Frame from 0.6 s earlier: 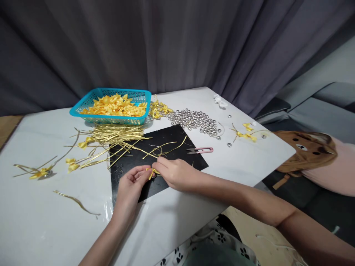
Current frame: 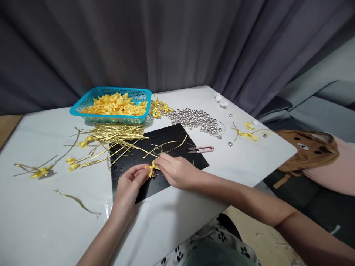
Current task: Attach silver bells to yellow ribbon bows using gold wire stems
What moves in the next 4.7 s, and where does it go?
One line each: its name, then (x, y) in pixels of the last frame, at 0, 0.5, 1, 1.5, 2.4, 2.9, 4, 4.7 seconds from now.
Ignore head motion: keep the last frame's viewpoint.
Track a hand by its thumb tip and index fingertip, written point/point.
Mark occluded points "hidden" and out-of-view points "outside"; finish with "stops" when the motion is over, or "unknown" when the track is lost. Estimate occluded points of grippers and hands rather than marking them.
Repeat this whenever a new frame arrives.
left hand: (155, 167)/(149, 166) (155, 168)/(150, 167) (156, 168)/(151, 167) (156, 167)/(151, 165) (154, 166)/(154, 169) (152, 165)/(154, 174) (145, 182)/(154, 176) (145, 182)/(153, 178)
right hand: (160, 166)/(156, 167) (161, 168)/(157, 168) (161, 169)/(156, 169) (163, 168)/(158, 169) (159, 166)/(157, 168) (155, 171)/(156, 171) (156, 177)/(150, 180) (158, 178)/(150, 179)

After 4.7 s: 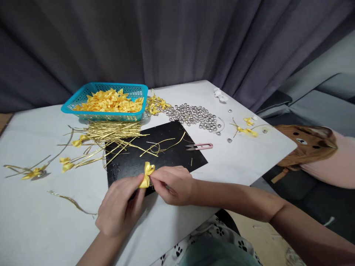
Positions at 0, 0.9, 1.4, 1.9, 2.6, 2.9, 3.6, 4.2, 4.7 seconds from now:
left hand: (141, 182)/(148, 178) (152, 171)/(150, 172) (154, 169)/(152, 171) stops
right hand: (154, 178)/(146, 179) (156, 160)/(152, 168) (155, 162)/(154, 170) (155, 161)/(155, 170) (155, 162)/(155, 170) (155, 162)/(154, 171) stops

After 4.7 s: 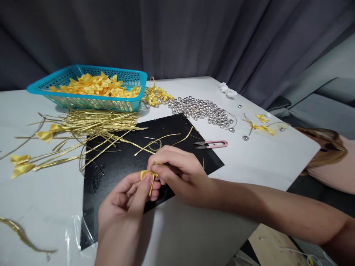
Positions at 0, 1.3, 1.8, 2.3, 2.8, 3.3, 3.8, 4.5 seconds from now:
yellow ribbon bow with silver bell: (149, 177) (141, 174) (144, 177) (147, 173) (150, 176) (149, 178) (148, 176) (152, 174)
left hand: (155, 173)/(151, 177) (138, 175)/(133, 176) (142, 199)/(144, 182) (136, 200)/(145, 175) (134, 208)/(150, 187) (138, 209)/(154, 191) (137, 204)/(147, 180) (142, 198)/(155, 182)
right hand: (157, 164)/(153, 180) (160, 182)/(160, 191) (157, 179)/(152, 195) (155, 178)/(149, 186) (158, 183)/(158, 193) (156, 184)/(161, 195) (155, 180)/(155, 189) (161, 161)/(168, 171)

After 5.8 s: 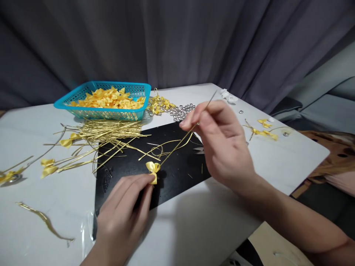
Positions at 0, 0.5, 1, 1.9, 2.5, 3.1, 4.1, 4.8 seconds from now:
yellow ribbon bow with silver bell: (153, 171) (154, 171) (157, 172) (156, 174) (149, 174) (150, 179) (148, 171) (151, 172)
needle with gold thread: (191, 132) (222, 121) (257, 103) (202, 136) hidden hidden (164, 154) hidden
left hand: (146, 186)/(155, 182) (147, 187)/(158, 181) (149, 188)/(161, 180) (150, 186)/(158, 185) (152, 169)/(149, 169) (152, 174)/(148, 172) (145, 172)/(144, 172) (156, 176)/(148, 171)
right hand: (199, 112)/(194, 125) (264, 54)/(281, 62) unknown

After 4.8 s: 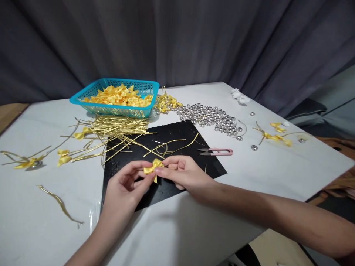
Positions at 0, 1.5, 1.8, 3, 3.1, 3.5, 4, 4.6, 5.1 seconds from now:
yellow ribbon bow with silver bell: (155, 168) (158, 175) (154, 170) (150, 166) (152, 168) (163, 176) (168, 190) (162, 185) (157, 172)
left hand: (160, 173)/(152, 167) (159, 173)/(156, 173) (154, 169)/(147, 168) (149, 165)/(134, 174) (150, 166)/(133, 175) (161, 174)/(148, 173) (164, 191)/(164, 192) (161, 176)/(155, 173) (165, 178)/(158, 172)
right hand: (149, 174)/(160, 171) (219, 102)/(219, 113) (151, 176)/(165, 176) (216, 102)/(219, 112) (227, 93)/(230, 104) (192, 123)/(190, 129) (211, 110)/(206, 115) (162, 180)/(165, 183) (157, 176)/(160, 176)

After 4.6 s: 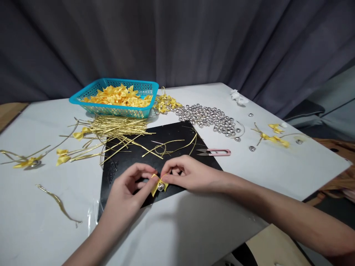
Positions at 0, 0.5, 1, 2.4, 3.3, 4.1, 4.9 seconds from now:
yellow ribbon bow with silver bell: (160, 185) (155, 173) (168, 175) (159, 171) (155, 177) (150, 180) (150, 180)
needle with gold thread: (191, 146) (191, 146) (191, 146) (191, 146) (167, 159) (170, 157) hidden
gold wire stem: hidden hidden hidden hidden hidden (133, 122) (102, 168)
left hand: (159, 176)/(153, 174) (163, 178)/(155, 172) (160, 176)/(159, 170) (157, 171)/(156, 175) (153, 173)/(150, 180) (139, 164)/(142, 169) (129, 153)/(140, 163)
right hand: (160, 180)/(163, 183) (155, 176)/(158, 177) (164, 165)/(165, 169) (154, 184)/(164, 175) (169, 156)/(170, 160) (135, 124)/(137, 118) (129, 157)/(129, 158)

